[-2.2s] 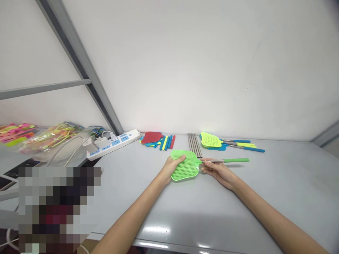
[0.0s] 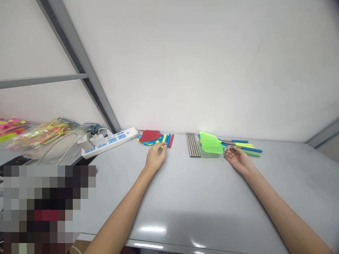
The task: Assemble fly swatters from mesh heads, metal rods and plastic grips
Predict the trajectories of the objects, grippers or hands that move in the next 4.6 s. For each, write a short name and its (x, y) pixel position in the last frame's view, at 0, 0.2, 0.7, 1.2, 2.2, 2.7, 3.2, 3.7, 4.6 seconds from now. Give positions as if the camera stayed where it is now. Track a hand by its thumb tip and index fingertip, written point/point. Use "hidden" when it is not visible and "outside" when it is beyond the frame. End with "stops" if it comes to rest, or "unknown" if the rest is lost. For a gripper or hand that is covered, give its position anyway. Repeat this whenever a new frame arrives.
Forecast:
left hand: (167, 146)/(168, 145) (159, 145)/(158, 139) (155, 147)/(151, 139) (154, 147)/(151, 141) (150, 145)/(151, 142) stops
right hand: (232, 148)/(232, 147) (231, 149)/(230, 146) (231, 151)/(229, 148) (229, 148)/(230, 148) (228, 144)/(229, 144) (225, 143)/(226, 144) (224, 142)/(225, 144) (225, 142)/(229, 146) (209, 151)/(203, 151)

